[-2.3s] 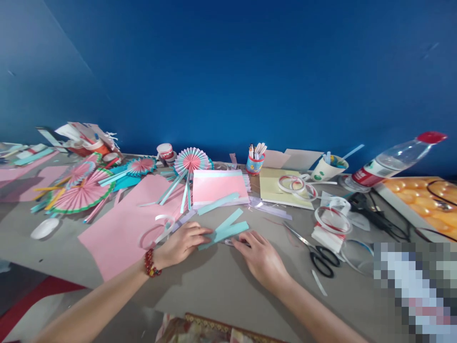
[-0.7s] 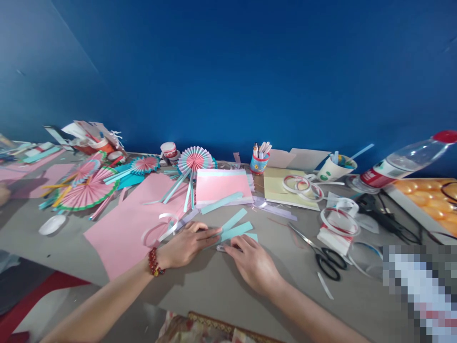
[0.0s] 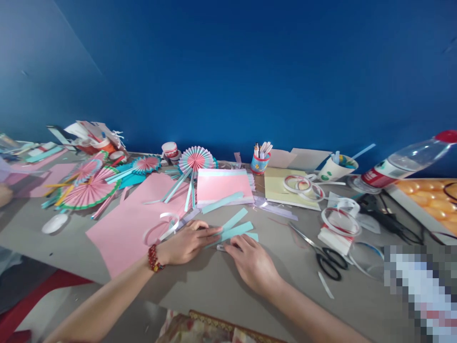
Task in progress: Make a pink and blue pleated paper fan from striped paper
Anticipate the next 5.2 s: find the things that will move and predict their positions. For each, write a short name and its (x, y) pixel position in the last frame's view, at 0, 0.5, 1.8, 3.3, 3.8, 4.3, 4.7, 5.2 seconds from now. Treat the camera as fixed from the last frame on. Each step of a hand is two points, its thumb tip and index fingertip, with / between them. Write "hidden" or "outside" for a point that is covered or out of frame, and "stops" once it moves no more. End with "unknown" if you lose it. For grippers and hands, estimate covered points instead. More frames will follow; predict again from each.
small craft knife: (222, 248) (220, 250) (215, 274) (273, 228) (280, 225) (270, 232) (265, 239) (262, 244)
folded light blue paper strip: (222, 234) (225, 234) (224, 233) (239, 243) (220, 257) (234, 242) (241, 238) (245, 240)
left hand: (201, 245)/(224, 237) (200, 245)/(224, 238) (206, 248)/(223, 238) (217, 223)/(226, 227) (233, 235)/(236, 249) (227, 254)/(229, 245) (221, 241)/(232, 242) (233, 258)/(247, 242)
right hand: (236, 253)/(228, 253) (234, 254)/(225, 255) (231, 275)/(224, 278) (278, 231)/(269, 224) (280, 228)/(272, 221) (275, 234)/(265, 228) (274, 241)/(262, 237) (274, 246)/(261, 243)

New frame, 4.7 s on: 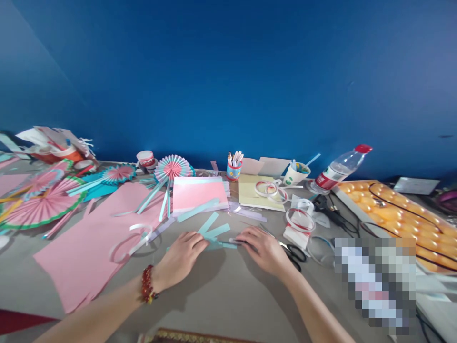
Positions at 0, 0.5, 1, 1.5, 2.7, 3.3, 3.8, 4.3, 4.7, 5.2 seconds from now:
small craft knife: (238, 242) (235, 247) (235, 249) (236, 250) (224, 253) (223, 253) (215, 254) (208, 256) (206, 255) (194, 258)
folded light blue paper strip: (216, 244) (220, 244) (222, 243) (223, 244) (220, 243) (212, 245) (206, 245) (200, 246) (197, 246) (195, 246)
left hand: (197, 248)/(208, 249) (208, 265)/(221, 247) (211, 275)/(222, 247) (211, 276)/(222, 246) (211, 273)/(220, 241) (193, 285)/(208, 246) unknown
right hand: (246, 243)/(236, 240) (246, 248)/(235, 246) (246, 250)/(235, 249) (247, 252)/(238, 252) (235, 257)/(226, 258) (235, 257)/(225, 256) (225, 261)/(216, 259) (219, 261)/(211, 261) (218, 261)/(209, 259) (207, 265)/(200, 264)

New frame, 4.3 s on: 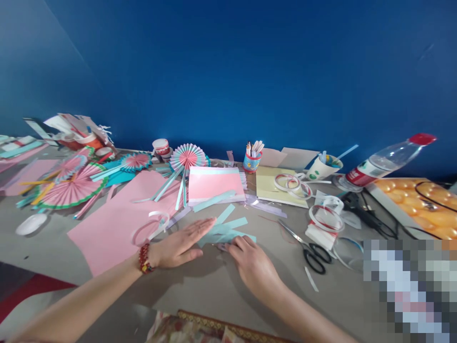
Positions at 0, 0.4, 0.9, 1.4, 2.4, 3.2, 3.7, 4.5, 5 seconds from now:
small craft knife: (223, 247) (222, 246) (210, 248) (210, 247) (207, 248) (194, 255) (258, 239) (264, 233) (262, 244)
folded light blue paper strip: (216, 238) (214, 238) (210, 237) (208, 237) (206, 237) (209, 238) (215, 239) (226, 233) (228, 236)
right hand: (234, 253)/(227, 252) (233, 253)/(224, 250) (222, 256)/(215, 254) (222, 254)/(213, 253) (219, 254)/(210, 256) (207, 261)/(200, 262) (265, 242)/(254, 237) (267, 233)/(258, 227) (269, 244)/(258, 238)

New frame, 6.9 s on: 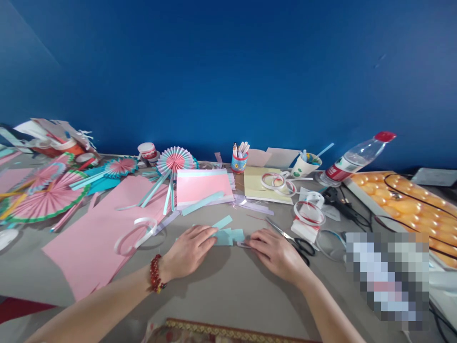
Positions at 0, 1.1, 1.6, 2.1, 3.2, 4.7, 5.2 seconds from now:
small craft knife: (244, 245) (242, 246) (241, 249) (235, 248) (232, 250) (223, 249) (217, 249)
left hand: (209, 248)/(219, 242) (218, 283)/(230, 243) unknown
right hand: (258, 247)/(246, 246) (256, 250)/(244, 248) (254, 253)/(243, 250) (248, 254)/(237, 250) (246, 256)/(234, 252) (238, 255)/(225, 252) (229, 256)/(218, 253)

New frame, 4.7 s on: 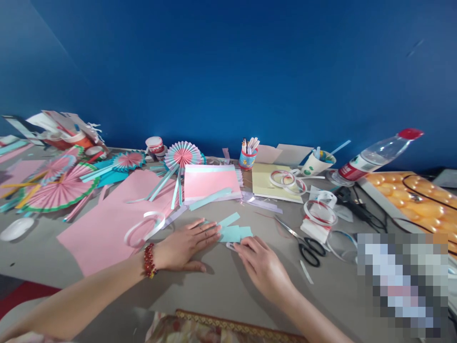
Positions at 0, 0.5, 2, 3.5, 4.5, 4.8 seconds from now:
small craft knife: (231, 246) (225, 245) (215, 245) (205, 244) stops
right hand: (246, 252)/(232, 249) (237, 253)/(226, 249) (226, 255)/(219, 250) (220, 253)/(212, 251) stops

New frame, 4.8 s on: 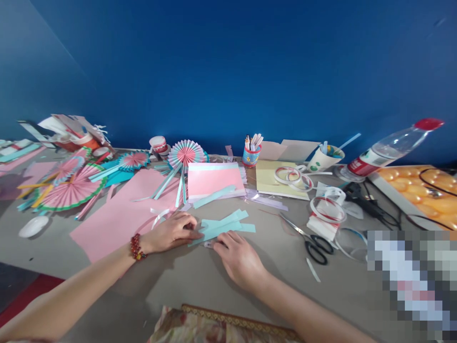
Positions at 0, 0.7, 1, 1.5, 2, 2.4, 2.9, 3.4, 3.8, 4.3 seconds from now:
small craft knife: (208, 244) (206, 247) (206, 248) (214, 266) (270, 230) (252, 242) (263, 243) (266, 249) (268, 248) (267, 256)
folded light blue paper strip: (216, 231) (216, 230) (216, 230) (214, 232) (222, 233) (221, 240) (224, 248) (245, 252) (242, 249) (247, 250)
left hand: (192, 239)/(204, 237) (192, 246)/(203, 238) (191, 245)/(203, 238) (197, 254)/(203, 235) (200, 227)/(203, 231) (208, 234)/(209, 236) (210, 228)/(217, 228) (233, 299)/(247, 252) stops
right hand: (222, 250)/(215, 250) (220, 255)/(212, 254) (221, 254)/(212, 253) (230, 268)/(218, 266) (270, 229)/(261, 222) (266, 243)/(253, 241) (279, 245)/(265, 244) (279, 251)/(267, 248) (282, 252)/(269, 247) (284, 262)/(270, 258)

